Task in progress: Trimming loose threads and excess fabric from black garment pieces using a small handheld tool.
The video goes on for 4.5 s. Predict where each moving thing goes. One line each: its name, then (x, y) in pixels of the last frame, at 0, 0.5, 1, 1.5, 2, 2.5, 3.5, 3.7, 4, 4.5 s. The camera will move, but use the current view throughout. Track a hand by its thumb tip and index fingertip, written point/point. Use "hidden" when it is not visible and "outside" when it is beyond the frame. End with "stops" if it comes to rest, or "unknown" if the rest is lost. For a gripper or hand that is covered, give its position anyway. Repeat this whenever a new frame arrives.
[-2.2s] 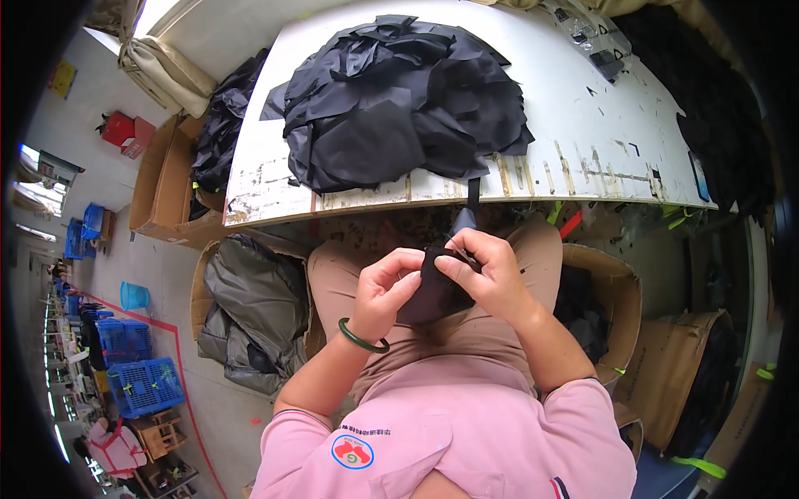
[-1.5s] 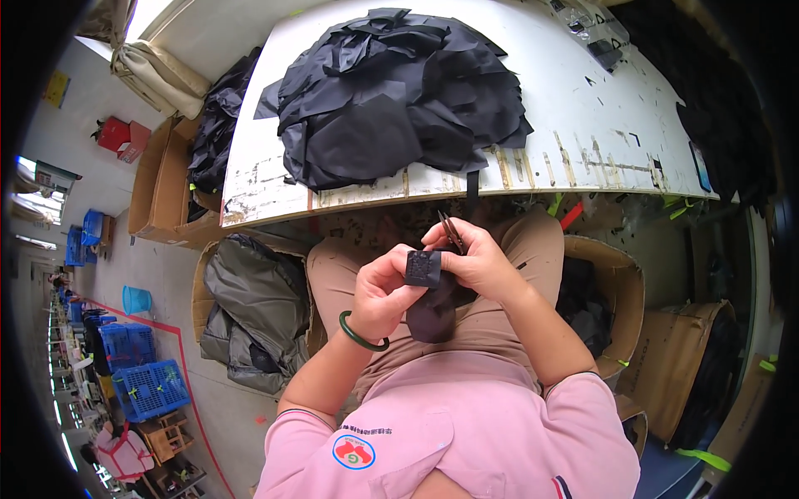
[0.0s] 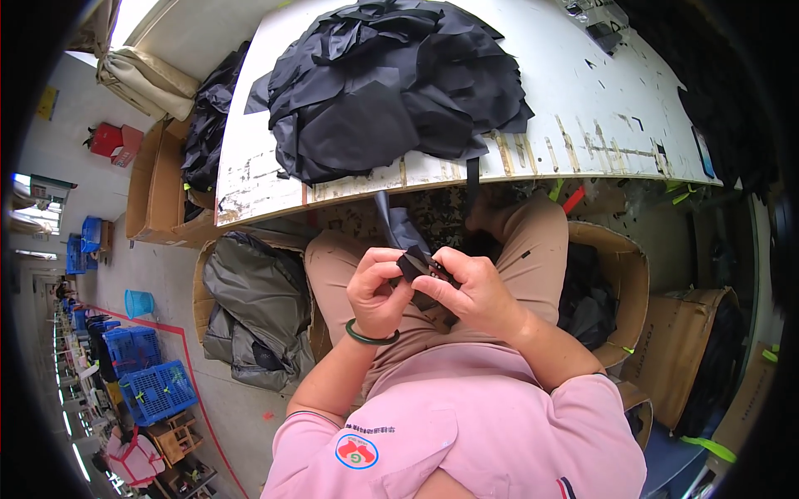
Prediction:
small metal thread snips: (432, 266) (450, 264) (447, 275) (459, 278) (456, 299) (456, 303) (451, 311) (454, 305) (465, 277) (460, 279)
black fabric piece with strap: (411, 249) (430, 265) (435, 273) (436, 283) (425, 315) (425, 318) (427, 325) (429, 325) (432, 280) (441, 269)
left hand: (415, 277)/(407, 273) (410, 288)/(410, 282) (418, 296)/(423, 288) (415, 306)/(420, 299) (404, 316)/(413, 313) (407, 320)/(415, 318) (417, 325)/(424, 322) (416, 326)/(426, 324) (426, 278)/(430, 272) (431, 284)/(437, 277)
right hand: (420, 284)/(435, 279) (446, 286)/(461, 283) (441, 300)/(465, 280) (454, 300)/(478, 286) (456, 325)/(470, 300) (457, 328)/(471, 303) (450, 333)/(466, 309) (455, 324)/(472, 301) (458, 299)/(479, 281) (449, 304)/(471, 287)

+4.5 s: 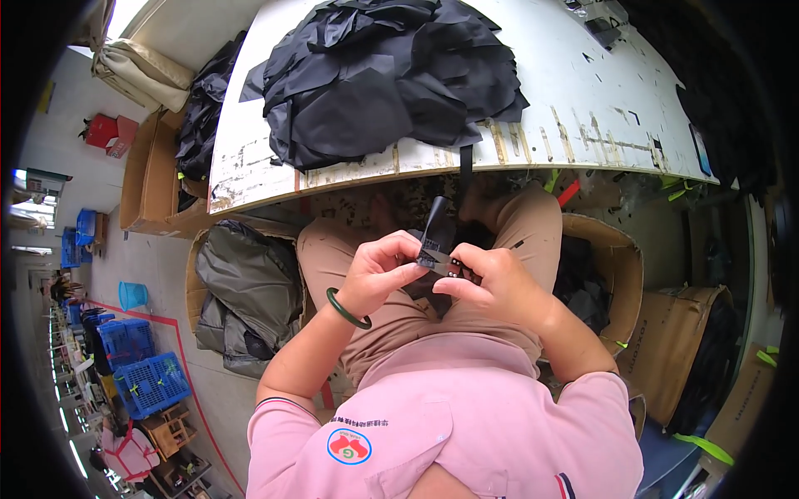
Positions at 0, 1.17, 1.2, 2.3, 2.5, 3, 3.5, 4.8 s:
small metal thread snips: (451, 266) (656, 246) (666, 255) (493, 239) (528, 316) (574, 144) (521, 176) hidden
black fabric piece with strap: (432, 256) (541, 250) (550, 253) hidden hidden hidden hidden hidden
black fabric piece with strap: (351, 116) (351, 116) (351, 116) (416, 279) (455, 305) (489, 226) (434, 250) (453, 244)
left hand: (421, 271)/(428, 263) (361, 152)/(343, 124) (353, 140)/(332, 114) (453, 325)/(453, 316) (468, 340)/(472, 283) (447, 245)/(455, 226) (419, 218)/(423, 189) (426, 227)/(425, 210)
right hand: (440, 290)/(462, 274) (639, 246)/(643, 256) (649, 256)/(651, 265) (480, 274)/(474, 257) (518, 354)/(508, 339) (556, 143)/(545, 143) (496, 190)/(502, 176) (561, 173)/(559, 161)

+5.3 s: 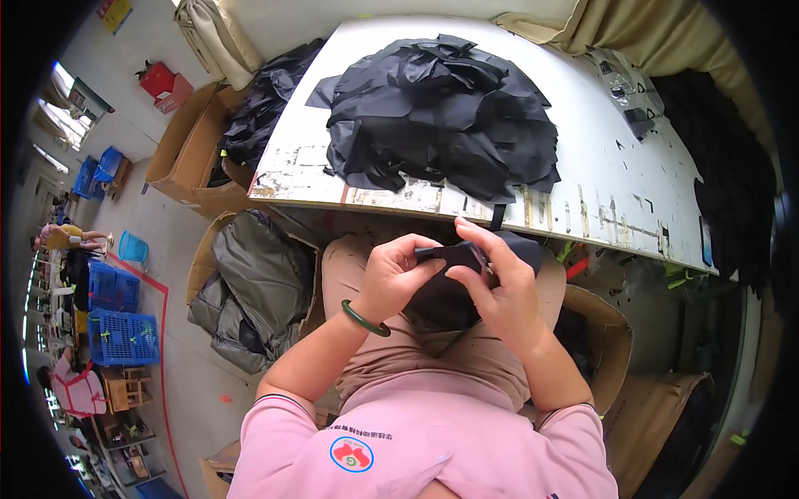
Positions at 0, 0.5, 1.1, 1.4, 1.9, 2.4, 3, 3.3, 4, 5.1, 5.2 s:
small metal thread snips: (481, 259) (486, 256) (484, 258) (484, 251) (498, 245) (454, 281) (457, 281) (458, 284) (459, 283) (469, 298) (471, 299)
black fabric piece with strap: (452, 284) (444, 296) (449, 297) (459, 298) (455, 287) (445, 251) (450, 253) (451, 254) (450, 255) (458, 308) (457, 310)
left hand: (441, 265)/(445, 252) (435, 277)/(438, 266) (443, 286)/(451, 267) (446, 290)/(451, 279) (440, 274)/(440, 267) (432, 271)/(427, 263) (437, 282)/(435, 275) (438, 288)/(437, 281) (435, 291)/(436, 282) (437, 311)/(443, 305) (436, 312)/(441, 307)
right hand: (458, 268)/(469, 233) (461, 272)/(472, 265) (460, 271)/(473, 268) (461, 268)/(473, 264) (475, 250)/(487, 238) (444, 295)/(453, 303) (445, 294)/(458, 294) (445, 296)/(458, 297) (443, 296)/(459, 298) (463, 316)/(483, 308) (464, 317)/(485, 310)

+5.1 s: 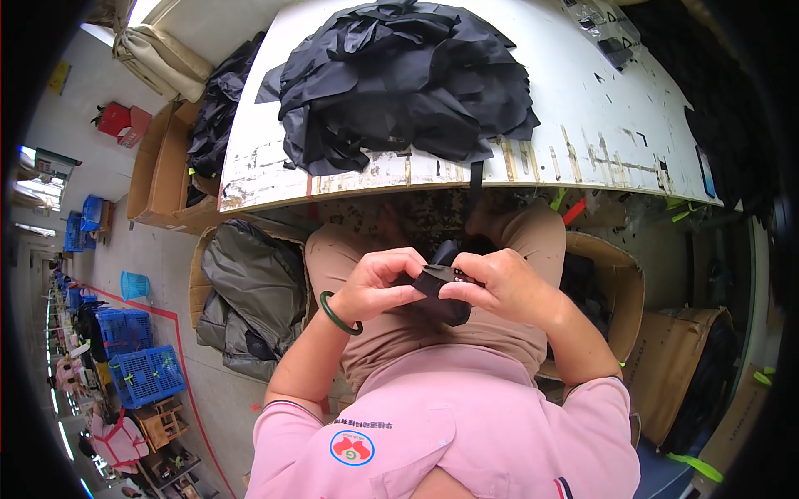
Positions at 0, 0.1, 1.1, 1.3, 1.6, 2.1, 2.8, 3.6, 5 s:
small metal thread snips: (452, 274) (455, 275) (445, 304) (442, 308) (454, 280) (451, 267) (466, 268) hidden (644, 268)
black fabric piece with strap: (442, 287) (441, 290) (422, 338) (420, 339) (433, 326) (441, 276) (439, 282) (580, 271) hidden
left hand: (420, 295)/(425, 287) (419, 296)/(423, 290) (406, 323)/(416, 320) (409, 325)/(416, 321) (416, 313)/(425, 308) (429, 270)/(435, 259) (431, 276)/(435, 265) (337, 96)/(318, 66) (476, 369)/(514, 292)
right hand: (448, 296)/(471, 282) (450, 297)/(473, 284) (451, 326)/(465, 302) (446, 332)/(464, 306) (452, 310)/(473, 288) (446, 295)/(472, 277) (456, 288)/(481, 275) (653, 330)/(653, 336) (603, 293)/(591, 286)

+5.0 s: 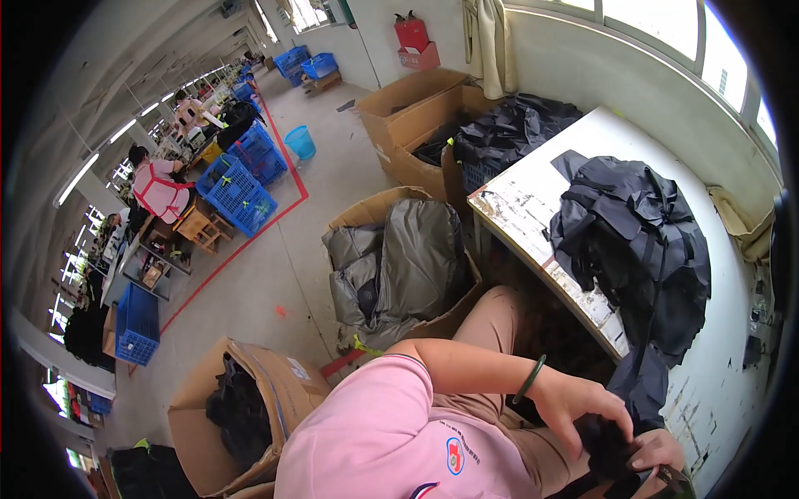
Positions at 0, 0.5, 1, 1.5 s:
small metal thread snips: (672, 475) (692, 369) (634, 379) (626, 376)
black fabric piece with strap: (628, 418) (621, 394) (596, 368) (581, 353)
left hand: (571, 461)/(624, 435) (600, 394)/(606, 393) (612, 353)/(619, 345) (598, 382)/(602, 377)
right hand: (645, 474)/(642, 468) (680, 361)/(676, 359) (616, 378)/(617, 365) (601, 378)/(616, 356)

